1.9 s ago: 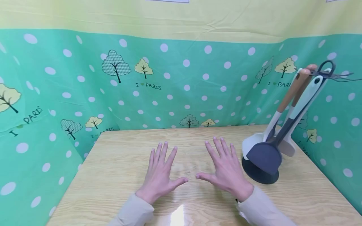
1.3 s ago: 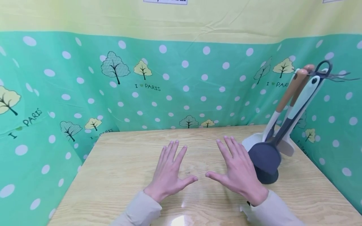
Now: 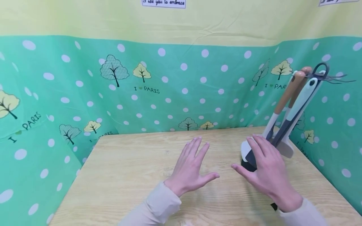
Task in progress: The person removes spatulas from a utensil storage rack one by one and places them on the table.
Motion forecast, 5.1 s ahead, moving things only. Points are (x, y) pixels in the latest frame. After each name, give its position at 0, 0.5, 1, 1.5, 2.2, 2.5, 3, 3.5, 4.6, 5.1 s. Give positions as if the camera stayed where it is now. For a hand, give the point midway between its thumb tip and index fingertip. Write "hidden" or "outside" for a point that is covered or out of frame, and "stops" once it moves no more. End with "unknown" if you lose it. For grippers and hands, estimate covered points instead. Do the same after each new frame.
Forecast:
left hand: (212, 160) (222, 159) (236, 159) (252, 158) (270, 152) (273, 149) (275, 142) (276, 141) (278, 139) (278, 139)
right hand: (239, 154) (251, 150) (270, 148) (282, 143) (293, 136) (291, 132) (290, 128) (285, 130) (280, 138) (280, 138)

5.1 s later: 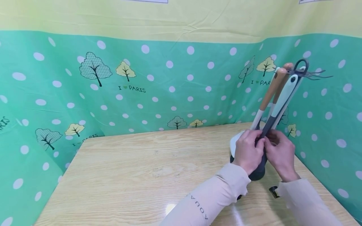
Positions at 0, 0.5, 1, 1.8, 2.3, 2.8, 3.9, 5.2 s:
dark spatula with mint handle: (267, 127) (267, 126) (262, 127) (255, 127) (250, 127) (246, 127) (235, 127) (225, 127)
black utensil rack with hanging utensils: (271, 124) (270, 123) (266, 123) (261, 123) (257, 124) (253, 123) (243, 123) (233, 123)
left hand: (264, 135) (263, 136) (258, 136) (250, 136) (245, 136) (241, 137) (231, 137) (221, 138)
right hand: (265, 134) (265, 135) (261, 135) (255, 135) (252, 136) (248, 136) (238, 136) (229, 136)

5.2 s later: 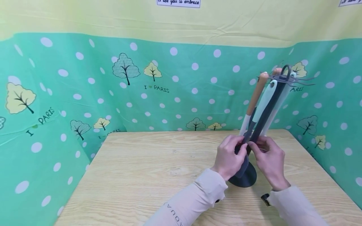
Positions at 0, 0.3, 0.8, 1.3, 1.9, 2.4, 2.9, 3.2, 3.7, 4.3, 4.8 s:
dark spatula with mint handle: (250, 131) (248, 131) (244, 131) (241, 131) (236, 131) (233, 130) (231, 130) (228, 130) stops
black utensil rack with hanging utensils: (259, 128) (257, 128) (254, 128) (250, 127) (246, 127) (243, 126) (241, 126) (238, 126) stops
left hand: (245, 142) (243, 142) (239, 142) (236, 142) (231, 142) (229, 141) (227, 141) (225, 141) stops
right hand: (252, 141) (251, 141) (248, 141) (245, 141) (241, 141) (238, 140) (235, 140) (233, 140) (231, 140) (230, 141) (230, 144)

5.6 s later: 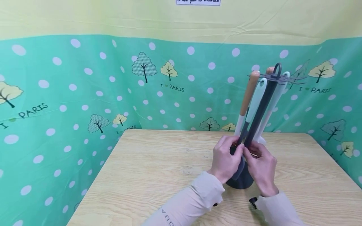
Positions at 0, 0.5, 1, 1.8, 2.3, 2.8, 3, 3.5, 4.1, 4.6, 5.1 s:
dark spatula with mint handle: (243, 131) (244, 130) (241, 130) (230, 136) (218, 140) (207, 142) (201, 143) (187, 146) (169, 148) (153, 150) (144, 150)
left hand: (241, 142) (241, 141) (240, 140) (229, 147) (217, 151) (206, 154) (200, 155) (186, 159) (166, 160) (149, 162) (140, 162)

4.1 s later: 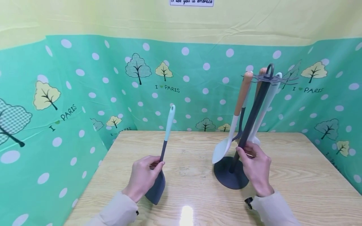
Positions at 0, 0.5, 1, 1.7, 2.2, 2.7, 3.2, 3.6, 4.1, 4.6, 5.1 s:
dark spatula with mint handle: (163, 150) (147, 152) (138, 153) (130, 154) (126, 154) (124, 156) (122, 157) (121, 160) (119, 162) (118, 165) (115, 168)
left hand: (161, 163) (144, 165) (135, 165) (126, 165) (122, 166) (120, 168) (117, 169) (116, 170) (113, 174) (112, 175) (108, 178)

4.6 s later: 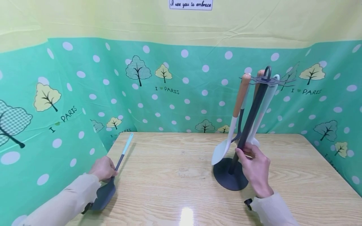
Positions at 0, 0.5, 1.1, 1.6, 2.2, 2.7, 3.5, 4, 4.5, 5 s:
dark spatula with mint handle: (118, 166) (115, 169) (114, 172) stops
left hand: (111, 176) (108, 179) (106, 181) (105, 182) (105, 181) (103, 181) (115, 172) (129, 172) (140, 174) (150, 176)

